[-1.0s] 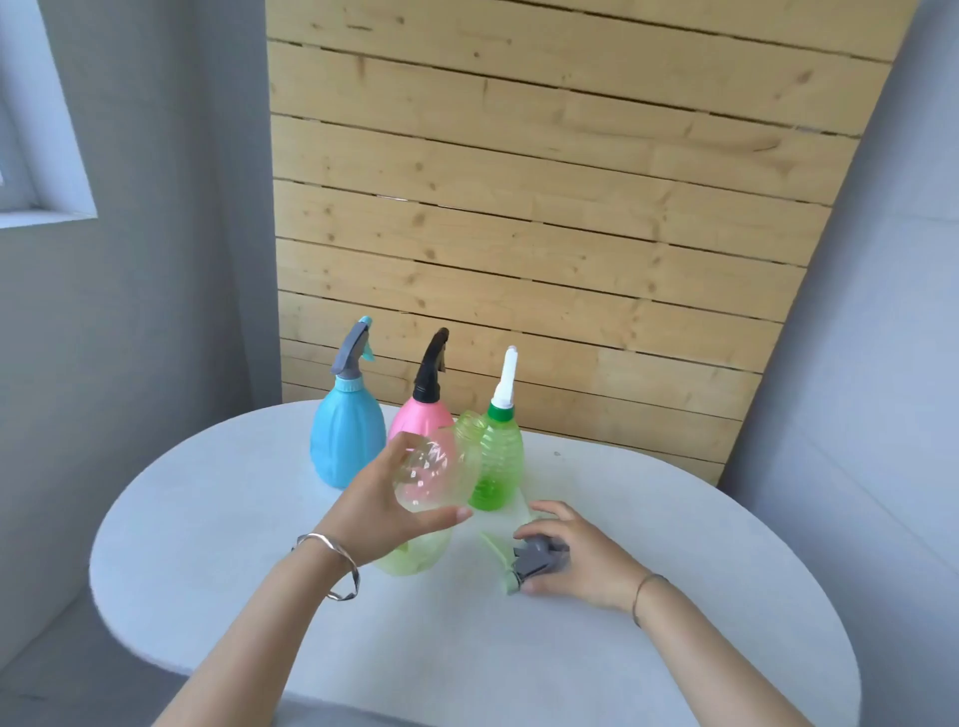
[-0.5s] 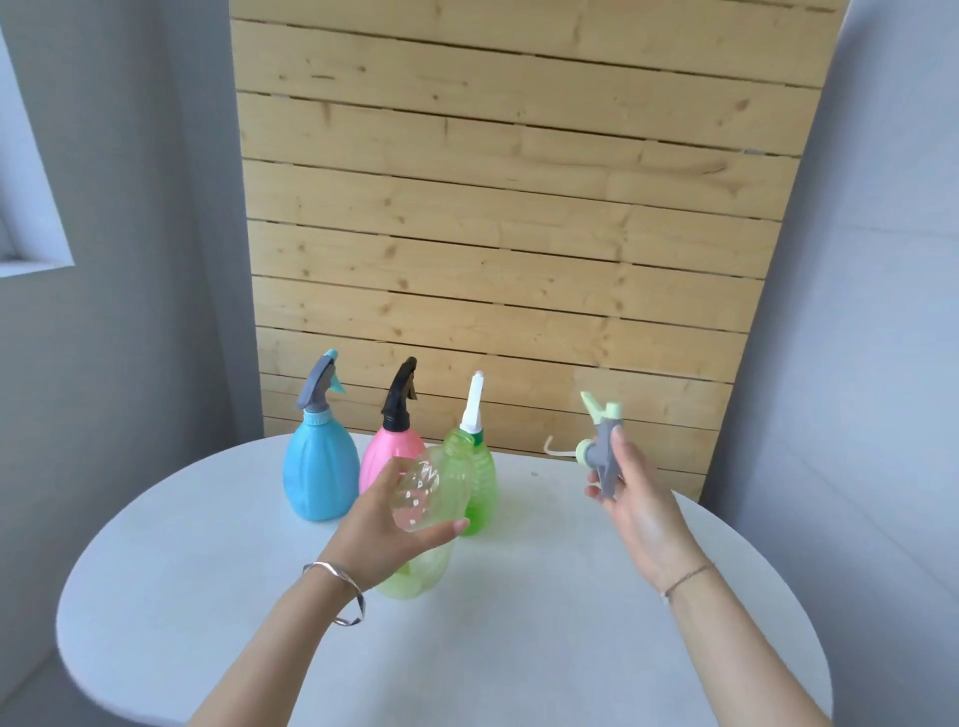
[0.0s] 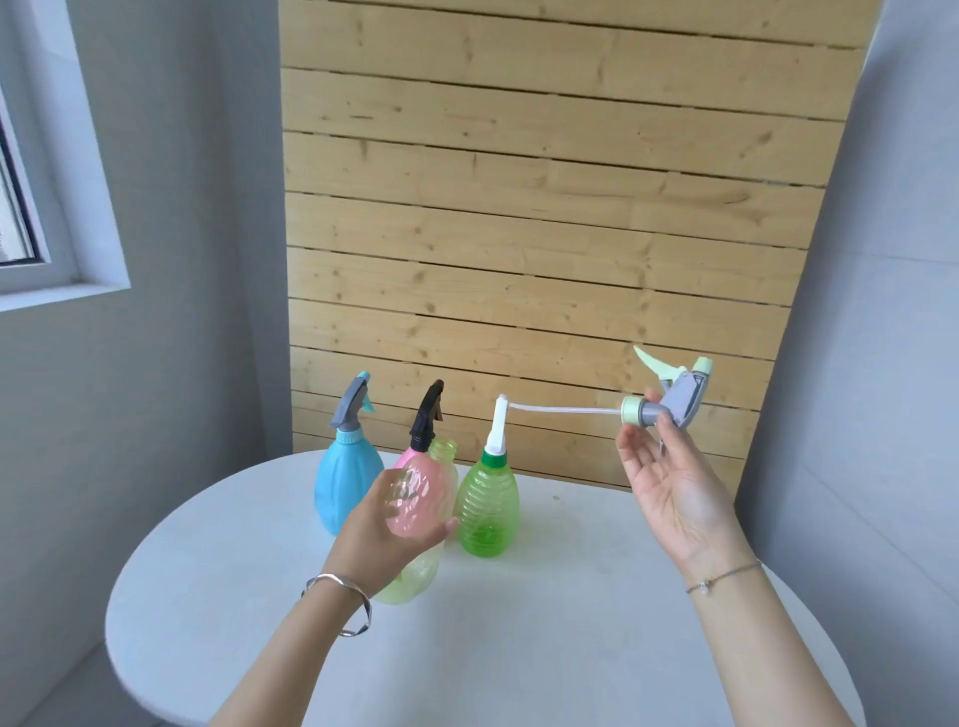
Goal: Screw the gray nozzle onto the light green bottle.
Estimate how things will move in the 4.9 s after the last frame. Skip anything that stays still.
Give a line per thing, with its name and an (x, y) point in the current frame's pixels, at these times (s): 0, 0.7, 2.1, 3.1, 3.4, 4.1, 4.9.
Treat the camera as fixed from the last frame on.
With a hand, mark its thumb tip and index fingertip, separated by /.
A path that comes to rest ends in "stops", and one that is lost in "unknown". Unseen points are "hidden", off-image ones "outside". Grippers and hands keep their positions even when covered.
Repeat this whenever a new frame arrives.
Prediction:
light green translucent bottle: (415, 523) (410, 519) (474, 585) stops
gray spray nozzle: (674, 399) (655, 425) (484, 466) stops
left hand: (457, 522)/(415, 476) (449, 520)/(408, 469) (453, 437)/(470, 418) (491, 454)/(485, 447) (488, 459)/(482, 449) (489, 460)/(479, 454) (487, 462)/(479, 457)
right hand: (656, 411)/(649, 390) (643, 419)/(623, 427) (483, 501)/(482, 494) (466, 505)/(470, 478) (462, 509)/(476, 473) (468, 510)/(476, 475) (477, 505)/(467, 487)

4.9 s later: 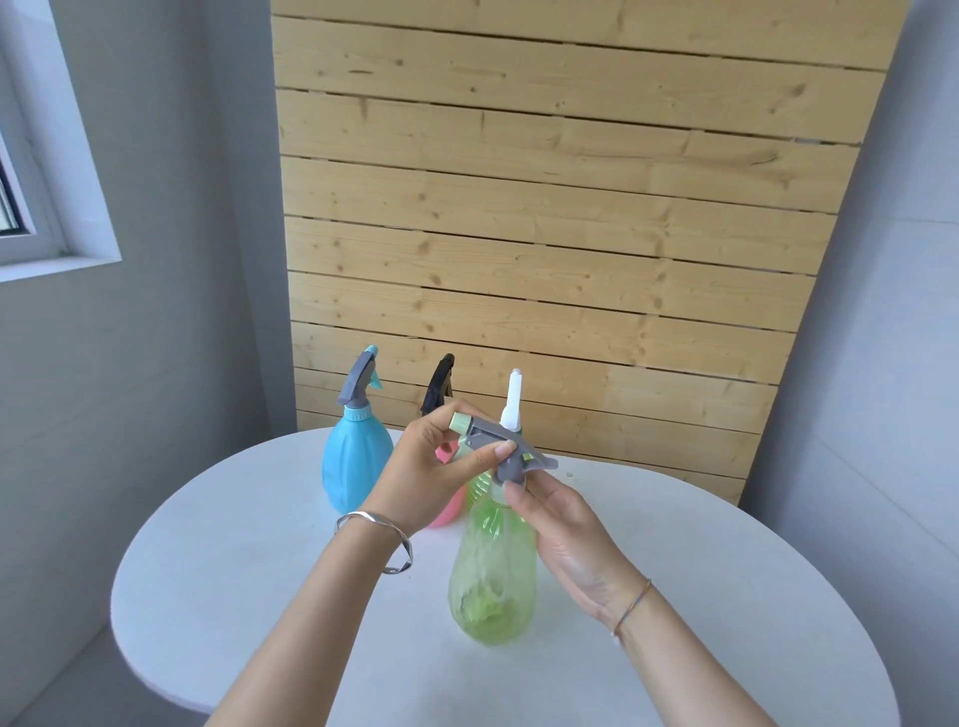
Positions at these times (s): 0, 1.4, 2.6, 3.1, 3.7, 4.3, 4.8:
light green translucent bottle: (493, 574) (488, 576) (382, 524) (229, 424) (274, 453) stops
gray spray nozzle: (499, 447) (497, 450) (452, 368) (285, 308) (283, 356) stops
left hand: (508, 441)/(498, 435) (505, 445)/(495, 435) (397, 512)/(416, 498) (168, 422)/(193, 407) (234, 469)/(242, 467) (237, 466)/(241, 462) (248, 461)/(252, 457)
right hand: (497, 486)/(485, 466) (485, 496)/(485, 457) (426, 413)/(421, 400) (250, 351)/(264, 326) (263, 392)/(275, 378) (267, 388)/(280, 376) (263, 390)/(300, 360)

